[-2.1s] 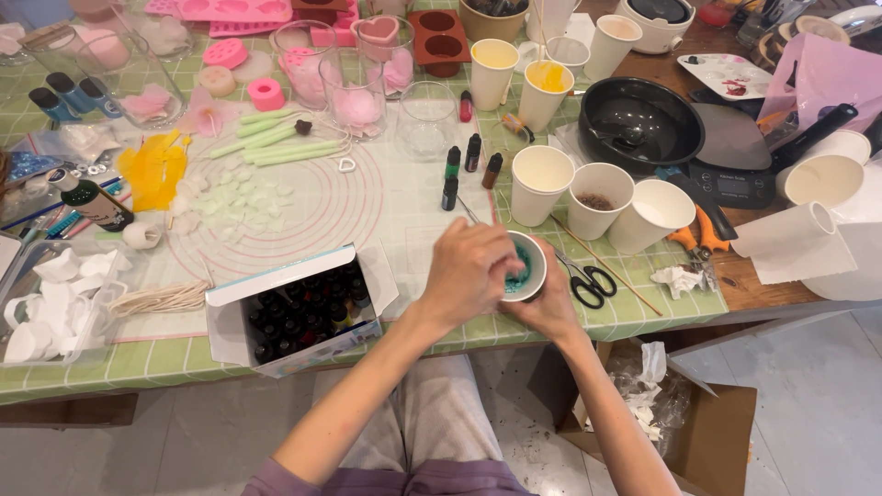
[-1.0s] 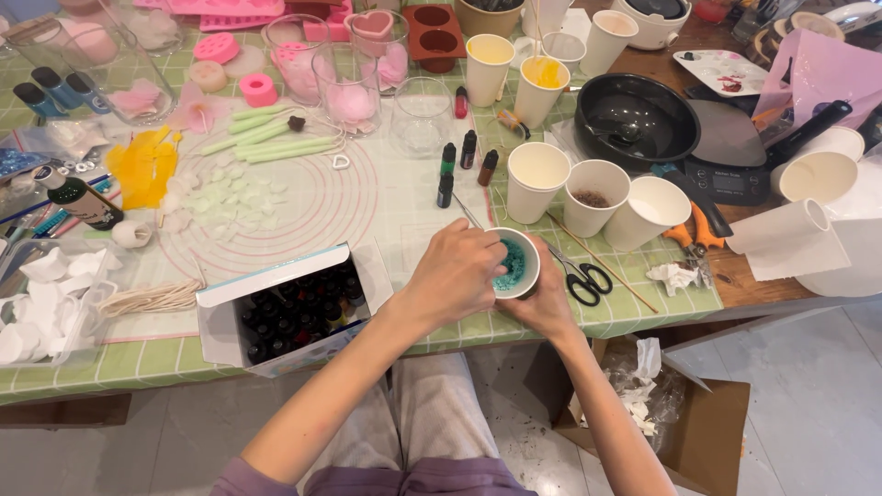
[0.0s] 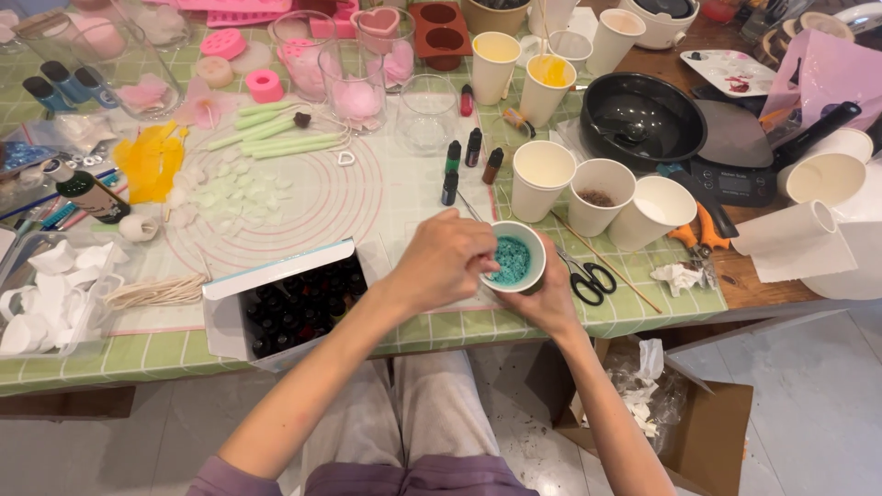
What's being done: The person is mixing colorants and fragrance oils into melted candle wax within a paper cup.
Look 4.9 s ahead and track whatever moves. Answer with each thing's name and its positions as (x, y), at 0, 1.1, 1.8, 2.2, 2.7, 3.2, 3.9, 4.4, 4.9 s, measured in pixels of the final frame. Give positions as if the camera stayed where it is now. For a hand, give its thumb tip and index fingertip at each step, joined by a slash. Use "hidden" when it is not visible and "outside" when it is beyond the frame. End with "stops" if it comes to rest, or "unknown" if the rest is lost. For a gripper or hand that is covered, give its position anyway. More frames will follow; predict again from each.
paper cup of teal wax: (513, 258) (516, 262) (528, 266) (538, 266) (534, 263) (523, 260) (514, 247) stops
pink stirring stick: (495, 266) (513, 265) (516, 251) (529, 268) (515, 270) (490, 280) (497, 248) stops
white box of dye bottles: (300, 304) (300, 304) (300, 304) (300, 304) (300, 304) (300, 304) (300, 304) (300, 289) (295, 284)
left hand: (493, 268)/(478, 263) (515, 265)/(498, 262) (517, 250)/(500, 249) (529, 269)/(519, 268) (515, 270)/(501, 269) (480, 292)/(493, 237) (290, 349)/(306, 311) (307, 334)/(298, 305) (258, 329)/(284, 297)
right hand: (491, 286)/(520, 230) (492, 288)/(517, 230) (497, 270)/(551, 240) (509, 263)/(562, 242) (506, 275)/(529, 245) (504, 290)/(524, 241) (562, 290)/(616, 253) (374, 341)/(357, 336) (396, 345)/(360, 341)

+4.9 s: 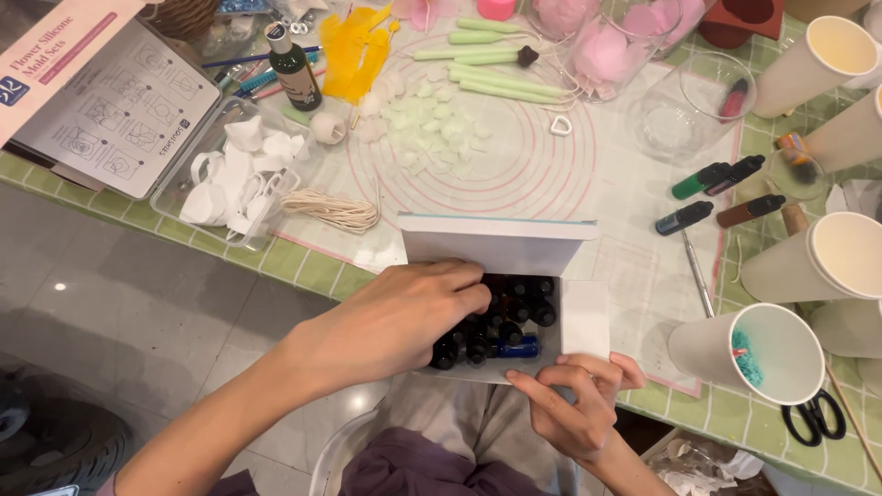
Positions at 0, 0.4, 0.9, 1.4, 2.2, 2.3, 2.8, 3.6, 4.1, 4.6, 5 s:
white box of dye bottles: (489, 314) (491, 317) (492, 311) (488, 319) (489, 325) (490, 326) (491, 319) (484, 320) (483, 314) (481, 313) (477, 300)
dark green dye bottle: hidden hidden hidden hidden hidden hidden hidden (442, 325) (441, 314) (437, 295) (445, 287)
black bottle cap: hidden hidden hidden hidden hidden hidden hidden hidden (437, 289) (429, 265) (424, 244)
left hand: (424, 334)/(463, 313) (428, 311)/(474, 285) (445, 299)/(459, 289) (409, 351)/(460, 321) (431, 326)/(473, 287) (434, 326)/(463, 312) (450, 324)/(449, 302) (465, 298)/(436, 284) (435, 285)/(438, 273) (426, 250)/(428, 248) (406, 225)/(426, 225)
right hand: (540, 389)/(511, 377) (546, 387)/(513, 377) (541, 375)/(512, 367) (538, 384)/(510, 374) (540, 384)/(507, 379) (539, 384)/(508, 377) (534, 373)/(510, 368) (535, 371)/(510, 368) (532, 371)/(509, 368) (515, 360)/(506, 358) (500, 356)/(498, 345)

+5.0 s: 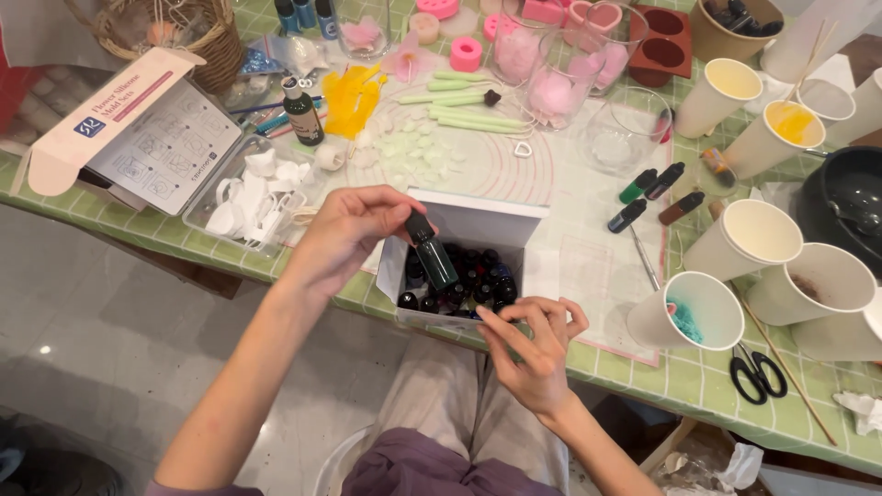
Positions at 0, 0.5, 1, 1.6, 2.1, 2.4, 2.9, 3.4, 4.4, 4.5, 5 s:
paper cup of teal wax: (689, 313) (689, 313) (689, 313) (689, 313) (689, 332) (685, 314) (702, 318) (691, 308) (680, 316) stops
dark green dye bottle: (436, 262) (614, 269) (647, 280) (648, 237) (647, 272) (629, 281) (632, 237) (653, 254) (683, 287) (694, 282) (669, 272)
black bottle cap: (418, 227) (600, 299) (617, 260) (634, 196) (666, 230) (654, 237) (592, 233) (629, 215) (740, 284) (755, 280) (717, 270)
left hand: (403, 212)/(419, 213) (578, 307)/(599, 286) (631, 281)/(633, 257) (626, 193)/(649, 190) (673, 233)/(685, 214) (662, 250)/(659, 244) (592, 215)/(622, 232) (660, 224)/(631, 223) (707, 313)/(713, 264) (712, 311)/(720, 264) (650, 248)/(673, 268)
right hand: (486, 328)/(483, 314) (597, 288)/(628, 237) (636, 293)/(658, 274) (638, 312)/(727, 272) (643, 356)/(754, 296) (652, 332)/(762, 280) (677, 327)/(785, 279) (654, 332)/(772, 280) (715, 293)/(731, 262) (743, 281)/(740, 261) (715, 282)/(714, 262)

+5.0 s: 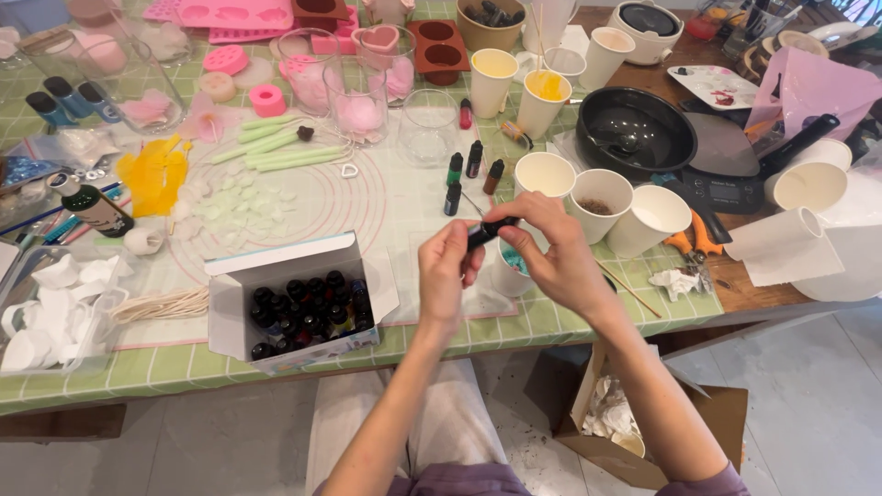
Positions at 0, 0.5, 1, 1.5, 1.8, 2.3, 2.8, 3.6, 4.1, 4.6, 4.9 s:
dark green dye bottle: (477, 237) (503, 216) (509, 184) (521, 188) (521, 193) (524, 198) (526, 200) (510, 186) (495, 183) (485, 183) (472, 179)
black bottle cap: (504, 223) (540, 206) (601, 190) (584, 231) (570, 228) (565, 228) (564, 227) (570, 222) (531, 189) (510, 172) (495, 171)
left hand: (457, 223)/(484, 233) (486, 215)/(498, 205) (508, 198)/(512, 181) (524, 207)/(527, 196) (534, 205)/(522, 211) (541, 217)/(523, 214) (543, 219)/(526, 214) (513, 198)/(517, 200) (496, 196)/(503, 187) (493, 201)/(496, 187) (477, 188)/(479, 175)
right hand: (506, 233)/(500, 217) (538, 221)/(533, 200) (587, 212)/(589, 195) (589, 243)/(588, 234) (573, 239)/(574, 230) (568, 239)/(568, 230) (568, 239)/(568, 230) (576, 238)/(584, 222) (527, 218)/(534, 190) (512, 190)/(514, 172) (518, 150)/(508, 121)

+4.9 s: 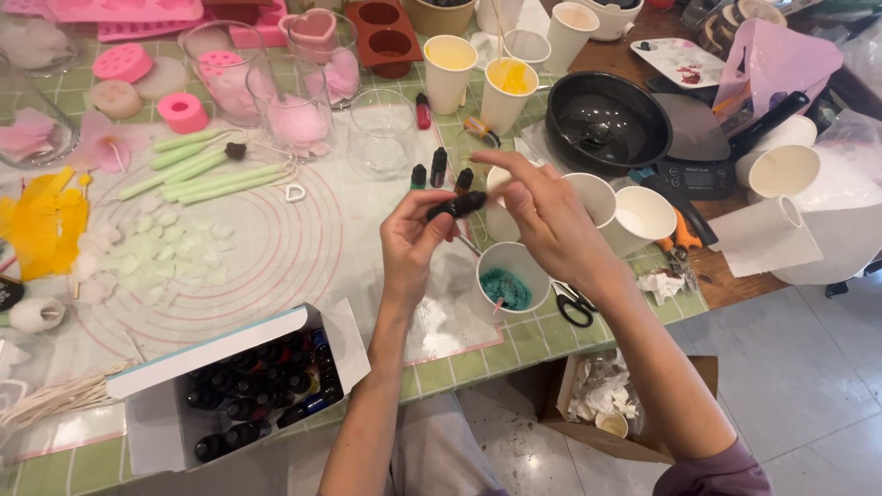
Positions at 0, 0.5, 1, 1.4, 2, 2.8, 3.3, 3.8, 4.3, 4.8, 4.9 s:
paper cup of teal wax: (511, 278) (511, 278) (511, 278) (516, 286) (511, 303) (512, 312) stops
dark green dye bottle: (444, 209) (372, 205) (396, 213) stops
black bottle cap: (471, 201) (365, 189) (396, 197) stops
left hand: (450, 213)/(451, 196) (379, 208)/(360, 191) (396, 229)/(372, 193) (517, 320)/(498, 276) (509, 311)/(499, 310) (498, 315)/(491, 318) (502, 318)/(497, 323) (511, 309)/(507, 315) (521, 307)/(508, 307) (494, 326)/(494, 325) (509, 315)/(496, 314)
right hand: (500, 186)/(484, 146) (508, 212)/(499, 194) (511, 282)/(500, 213) (497, 341)/(539, 249) (493, 332)/(516, 269) (495, 336)/(514, 273) (496, 330)/(513, 273) stops

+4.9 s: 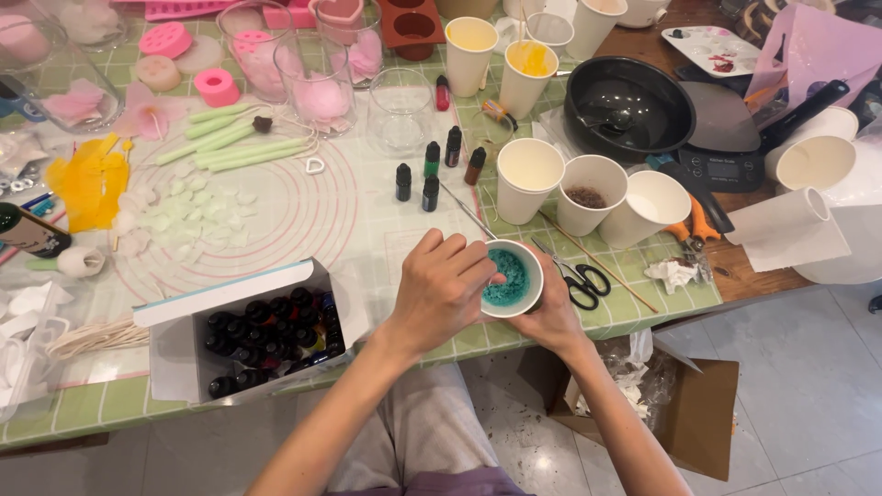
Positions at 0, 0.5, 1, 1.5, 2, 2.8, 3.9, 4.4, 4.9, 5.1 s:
paper cup of teal wax: (507, 278) (519, 262) (526, 258) (528, 265) stops
pink stirring stick: (498, 280) (504, 269) (515, 258) (517, 267) stops
bright green dye bottle: (431, 167) (431, 167) (431, 167) (441, 151) (451, 132) (526, 226) (509, 196) (519, 189) stops
black bottle cap: (433, 150) (433, 150) (433, 150) (444, 135) (456, 118) (569, 226) (593, 223) (580, 241) stops
left hand: (498, 282)/(485, 279) (502, 250)/(495, 238) (517, 225)/(515, 222) (426, 142)/(423, 121) (468, 126)/(448, 111) (534, 226)/(540, 214) (517, 202)/(519, 183) (547, 196)/(523, 193) (548, 203)/(527, 193) (548, 206)/(525, 197)
right hand: (491, 301)/(516, 246) (490, 295)/(523, 239) (488, 297)/(524, 238) (486, 304)/(529, 233) (587, 273)/(581, 239) (561, 229)/(565, 213) (586, 235)/(597, 214) (573, 252)/(575, 227) stops

